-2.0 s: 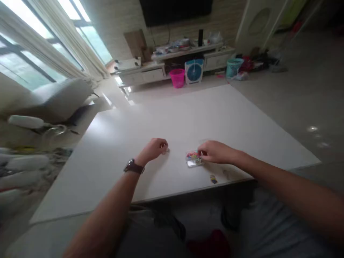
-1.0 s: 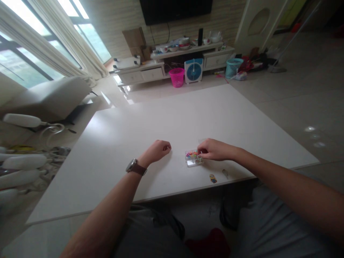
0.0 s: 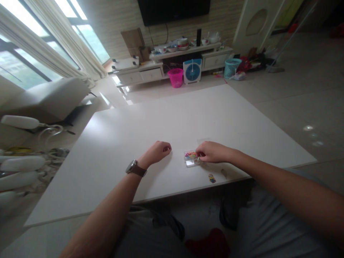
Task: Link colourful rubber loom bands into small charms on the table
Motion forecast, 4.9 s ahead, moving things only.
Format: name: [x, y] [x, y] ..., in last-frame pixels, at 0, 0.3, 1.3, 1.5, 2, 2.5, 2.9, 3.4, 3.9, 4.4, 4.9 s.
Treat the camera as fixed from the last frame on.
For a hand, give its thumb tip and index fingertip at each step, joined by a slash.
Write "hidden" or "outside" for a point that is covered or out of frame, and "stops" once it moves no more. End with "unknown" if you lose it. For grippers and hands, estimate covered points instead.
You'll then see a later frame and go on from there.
small loom band: hidden [196, 153] [187, 150] stops
left hand: [169, 151]/[171, 154] [176, 153]/[177, 155] [189, 150]/[186, 151] [190, 152]/[186, 151] [189, 151]/[187, 149] [190, 153]/[187, 150] [190, 152]/[187, 150] [190, 152]/[187, 149] [190, 152]/[187, 149] [190, 153]/[188, 150] [191, 152]/[189, 153]
right hand: [202, 158]/[202, 160] [199, 156]/[197, 157] [188, 152]/[189, 154] [189, 152]/[189, 153] [189, 150]/[190, 152] [189, 149]/[190, 151] [189, 149]/[189, 147] [189, 149]/[192, 150] [189, 149]/[190, 150] [188, 152]/[191, 153] [189, 152]/[191, 152]

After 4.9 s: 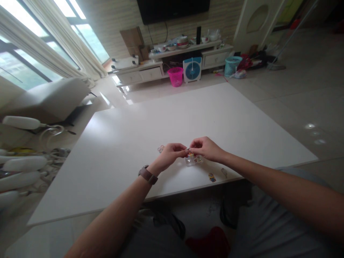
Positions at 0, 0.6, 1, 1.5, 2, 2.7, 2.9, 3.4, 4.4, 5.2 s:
small loom band: [188, 150] [158, 152] [156, 155] [158, 154] [158, 153] [159, 154] [159, 154] hidden hidden hidden
small loom band: hidden hidden hidden hidden hidden hidden hidden hidden [190, 153] [158, 148]
left hand: [191, 152]/[189, 153] [158, 152]/[155, 153] [155, 157]/[154, 158] [154, 153]/[156, 151] [156, 153]/[157, 150] [158, 146]/[159, 147] [161, 146]/[160, 147] [163, 147]/[162, 149] [193, 154]/[191, 153] [157, 148]/[156, 148]
right hand: [188, 151]/[191, 152] [189, 149]/[191, 150] [190, 150]/[191, 151] [190, 150]/[191, 151] [190, 150]/[191, 151] [198, 155]/[198, 157] [198, 157]/[199, 158] [199, 158]/[199, 160] [190, 154]/[192, 156] [191, 151]/[192, 153]

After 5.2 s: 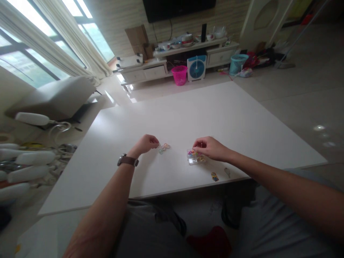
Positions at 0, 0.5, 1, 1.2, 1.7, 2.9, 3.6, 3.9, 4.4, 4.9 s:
small loom band: [160, 146] [163, 152] [163, 155] [163, 155] [163, 155] [163, 155] hidden hidden hidden hidden
small loom band: hidden hidden hidden hidden hidden hidden [189, 153] [189, 153] [165, 147] [165, 149]
left hand: [160, 146]/[158, 146] [163, 153]/[162, 152] [158, 149]/[159, 149] [160, 146]/[159, 147] [164, 146]/[160, 148] [167, 147]/[167, 149] [190, 159]/[189, 151] [192, 156]/[188, 153] [165, 146]/[163, 148] [165, 148]/[165, 149]
right hand: [193, 150]/[194, 152] [193, 151]/[194, 153] [194, 150]/[195, 153] [197, 148]/[198, 150] [203, 155]/[202, 157] [206, 161]/[204, 163] [189, 154]/[192, 155] [187, 154]/[190, 153] [191, 150]/[193, 149] [192, 150]/[193, 151]

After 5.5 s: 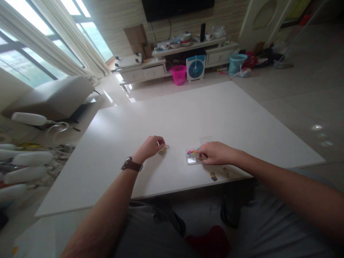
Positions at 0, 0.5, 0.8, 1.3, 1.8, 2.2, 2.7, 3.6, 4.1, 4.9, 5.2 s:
small loom band: hidden hidden hidden hidden hidden [198, 158] [190, 150] [168, 148] stops
left hand: [165, 145]/[165, 147] [166, 145]/[166, 148] [166, 146]/[166, 148] [166, 146]/[166, 149] [166, 147]/[167, 149] [166, 147]/[168, 149] [189, 154]/[189, 149] [168, 147]/[168, 149] [166, 145]/[168, 144] [159, 153]/[160, 153] [160, 153]/[161, 153]
right hand: [205, 160]/[203, 161] [202, 163]/[203, 162] [202, 162]/[202, 161] [203, 162]/[201, 162] [203, 162]/[201, 162] [204, 162]/[203, 163] [189, 151]/[193, 150] [191, 146]/[192, 145] [191, 147]/[193, 146] stops

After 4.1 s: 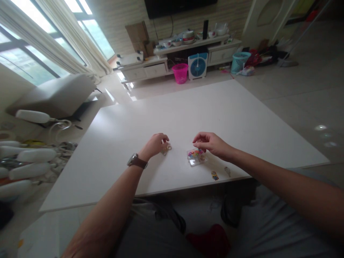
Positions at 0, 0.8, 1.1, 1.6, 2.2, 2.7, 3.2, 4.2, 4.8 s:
left hand: [168, 143]/[170, 143] [161, 151]/[162, 152] [162, 151]/[163, 152] [162, 153]/[162, 152] [161, 153]/[162, 151] [162, 153]/[165, 154] [163, 154]/[164, 155] [166, 147]/[166, 149] [172, 148]/[170, 151]
right hand: [193, 145]/[195, 145] [195, 146]/[196, 146] [195, 146]/[196, 147] [195, 146]/[196, 147] [195, 146]/[196, 147] [194, 146]/[196, 147] [195, 146]/[196, 147] [204, 155]/[203, 158] [203, 155]/[202, 154]

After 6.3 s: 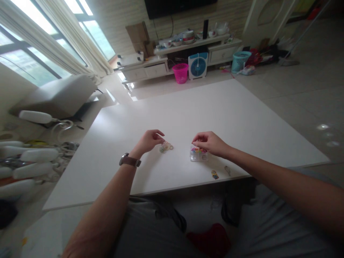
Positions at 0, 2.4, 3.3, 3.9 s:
small loom band: hidden hidden [191, 149] [178, 144]
left hand: [166, 141]/[165, 138] [167, 142]/[168, 143] [194, 152]/[192, 149] [178, 146]/[177, 147]
right hand: [192, 144]/[193, 145] [207, 160]/[205, 160] [189, 149]/[195, 148] [194, 138]/[198, 137]

